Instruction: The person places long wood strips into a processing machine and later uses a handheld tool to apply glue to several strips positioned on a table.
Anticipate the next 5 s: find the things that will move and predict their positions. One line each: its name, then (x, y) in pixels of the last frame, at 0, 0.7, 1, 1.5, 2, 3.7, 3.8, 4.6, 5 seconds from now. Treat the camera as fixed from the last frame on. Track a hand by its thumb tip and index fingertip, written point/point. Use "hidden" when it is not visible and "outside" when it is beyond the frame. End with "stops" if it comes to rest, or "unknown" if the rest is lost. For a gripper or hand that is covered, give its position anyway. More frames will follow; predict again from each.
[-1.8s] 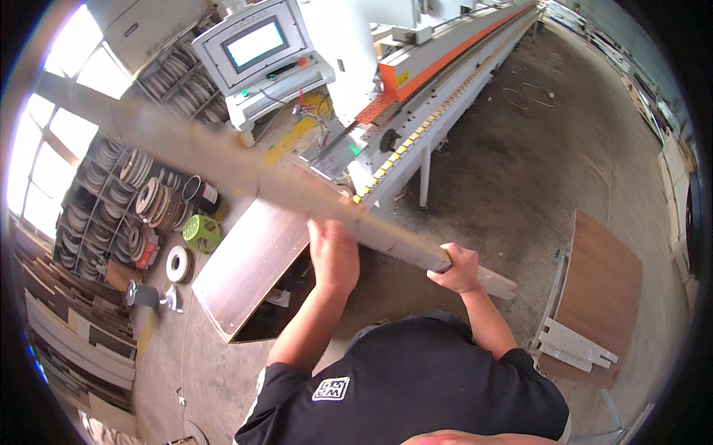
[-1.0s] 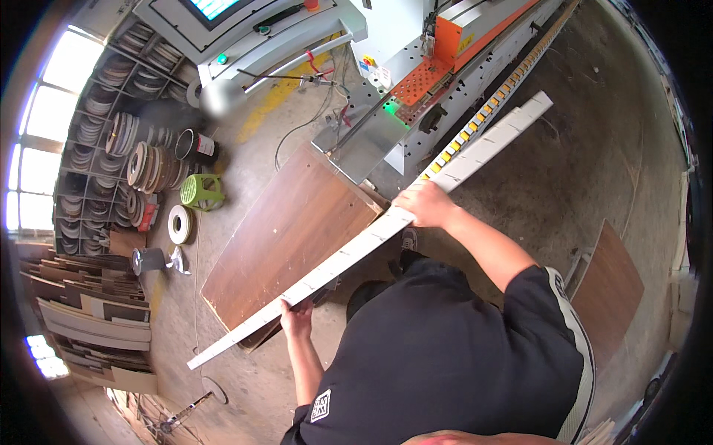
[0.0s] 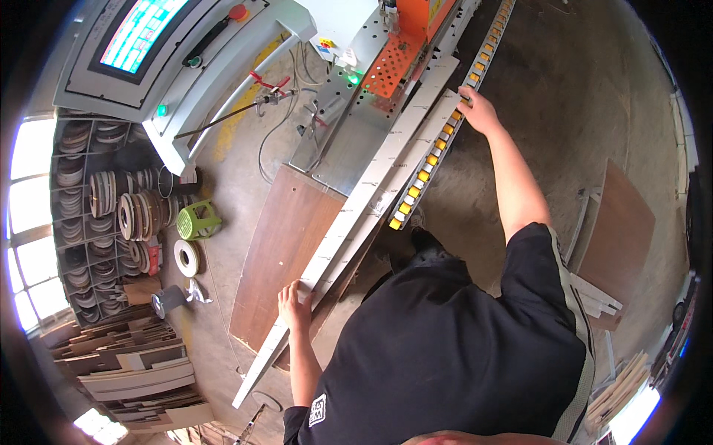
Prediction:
long white marbled wood strip: (345, 220) (312, 218) (300, 228) (301, 227) (311, 206) (307, 212) (309, 209) (325, 175) (334, 155)
long white marbled wood strip: (367, 226) (352, 251) stops
left hand: (312, 295)/(298, 282) (290, 292)/(275, 279) (285, 288)/(270, 274) (283, 286)/(269, 275) (293, 268)/(281, 257) (277, 290)/(284, 288) stops
right hand: (458, 105)/(459, 88) (413, 152)/(416, 149) (337, 154)/(350, 167) (340, 148)/(350, 158) (355, 122)/(364, 132) (325, 165)/(338, 175) stops

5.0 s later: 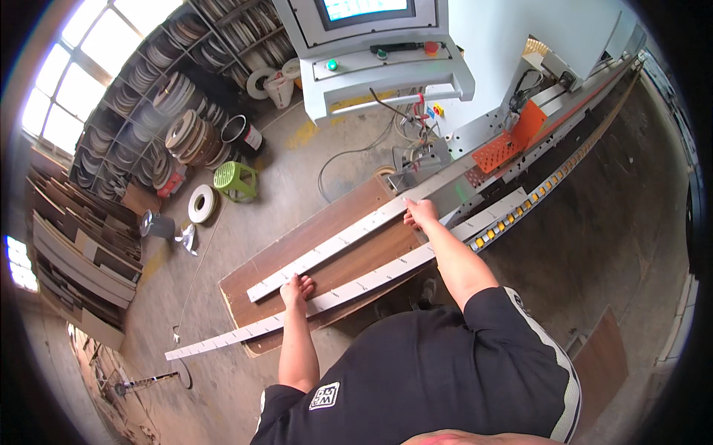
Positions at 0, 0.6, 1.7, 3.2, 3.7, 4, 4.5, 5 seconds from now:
long white marbled wood strip: (416, 195) (435, 184) (457, 170) hidden hidden hidden hidden hidden
long white marbled wood strip: (370, 280) (370, 280) (370, 280) (382, 277) (377, 261) (352, 253) (343, 248) (345, 240)
left hand: (294, 274)/(299, 277) (294, 274)/(300, 278) (294, 275)/(300, 278) (345, 292)/(335, 277) (336, 295)/(329, 277) (319, 288)/(308, 271) (316, 276)/(307, 261) (321, 266)/(312, 250)
right hand: (404, 199)/(408, 212) (405, 199)/(410, 212) (404, 200)/(409, 213) (453, 178)/(450, 185) (446, 223)/(451, 212) (425, 222)/(431, 229) (417, 198)/(418, 211) (423, 191)/(426, 205)

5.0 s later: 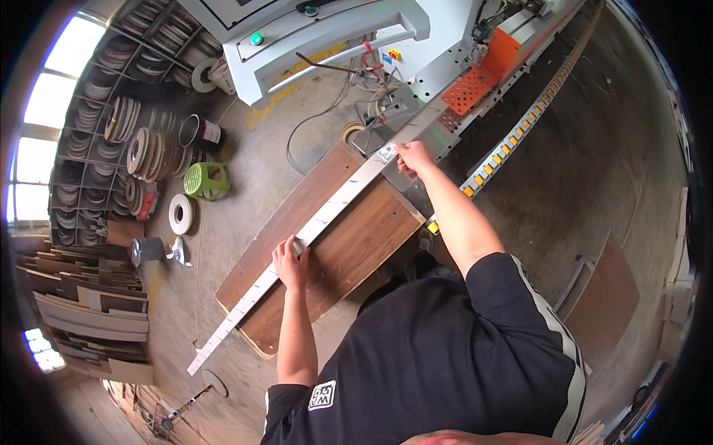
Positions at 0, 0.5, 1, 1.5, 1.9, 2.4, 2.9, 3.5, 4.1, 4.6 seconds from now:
long white marbled wood strip: (325, 215) (327, 208) (331, 197) (324, 212) (329, 210) (350, 191) (345, 197) (331, 212) (337, 203) (359, 183)
left hand: (306, 250)/(292, 237) (327, 267)/(319, 265) (318, 259)/(310, 262) (290, 264)/(275, 256) (294, 263)/(279, 256) (321, 234)/(306, 227) (310, 255)/(313, 255) (283, 268)/(291, 268) (287, 264)/(296, 264) (290, 272)/(289, 268)
right hand: (395, 146)/(401, 159) (390, 144)/(393, 159) (380, 150)/(384, 158) (384, 150)/(392, 164) (390, 148)/(399, 162) (420, 121)/(425, 132) (391, 150)/(397, 164) (376, 164)/(382, 175) stops

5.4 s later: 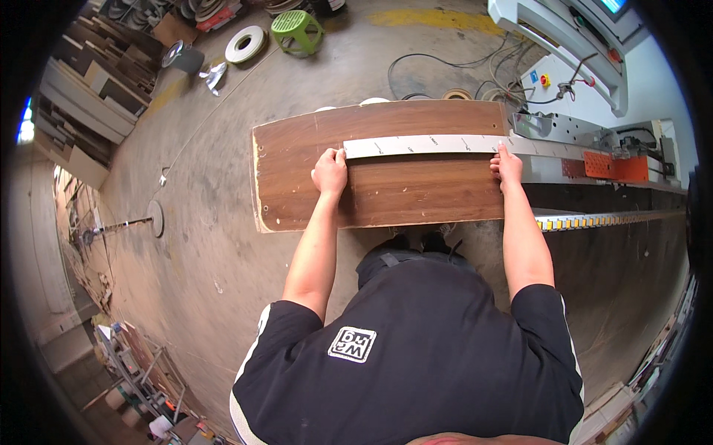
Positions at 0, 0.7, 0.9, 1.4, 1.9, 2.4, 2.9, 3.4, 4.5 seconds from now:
long white marbled wood strip: (507, 145) (548, 150) (561, 153) (556, 146) (538, 141) hidden hidden hidden hidden
left hand: (341, 150)/(338, 158) (447, 193)/(446, 165) (459, 188)/(456, 159) (501, 176)/(490, 146) (531, 166)/(527, 149) (646, 280)/(654, 279) (651, 246)/(648, 245) (677, 213)/(679, 210) unknown
right hand: (500, 142)/(495, 156) (496, 144)/(489, 156) (493, 144)/(485, 156) (537, 223)/(528, 224) (581, 255)/(576, 255) (635, 274)/(631, 265) (673, 262)/(671, 259) (681, 228)/(680, 228) unknown

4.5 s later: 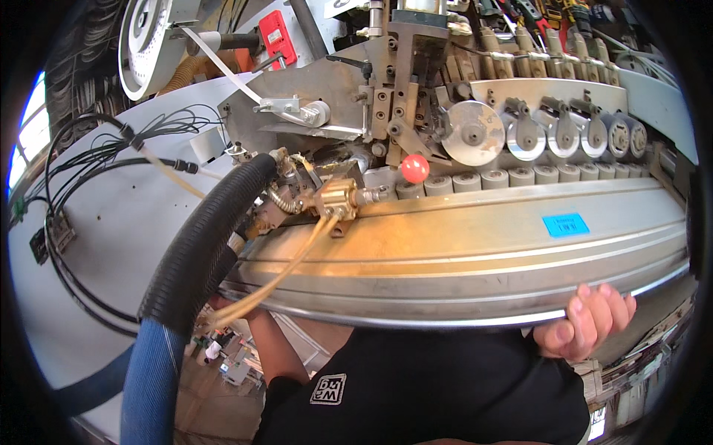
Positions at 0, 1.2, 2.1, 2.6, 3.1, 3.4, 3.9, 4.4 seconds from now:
right hand: (565, 333)/(577, 304) (577, 360)/(593, 321) (571, 375)/(600, 340) (568, 370)/(597, 337) (566, 359)/(584, 323) (565, 357)/(583, 320) (563, 372)/(586, 338) (575, 342)/(598, 305)

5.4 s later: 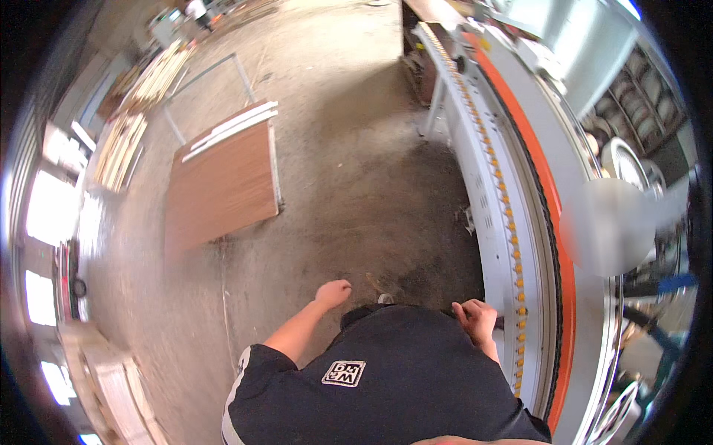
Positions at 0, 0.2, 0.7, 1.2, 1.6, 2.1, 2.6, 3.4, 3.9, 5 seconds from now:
shorter white marbled wood strip: (231, 126) (231, 126) (231, 126) (231, 126) (231, 126) (231, 126) (227, 123) (249, 75) (332, 18) (434, 7)
shorter white marbled wood strip: (228, 133) (228, 133) (228, 133) (228, 133) (228, 133) (228, 133) (223, 131) (238, 84) (322, 19) (421, 11)
left hand: (354, 293)/(354, 291) (330, 295)/(331, 296) (326, 300)/(331, 305) (317, 217)/(325, 221) (278, 180)/(286, 187) (297, 176)/(303, 185) (274, 168)/(276, 174) (262, 72)/(273, 75) (334, 22)/(342, 29) (420, 21)/(417, 23)
right hand: (461, 306)/(468, 313) (444, 271)/(455, 278) (402, 184)/(412, 190) (313, 110)/(320, 112) (281, 106)/(286, 107) (276, 119)/(274, 116) (277, 120)/(280, 116) (312, 76)/(316, 72) (354, 44)/(363, 40) (441, 31)/(452, 32)

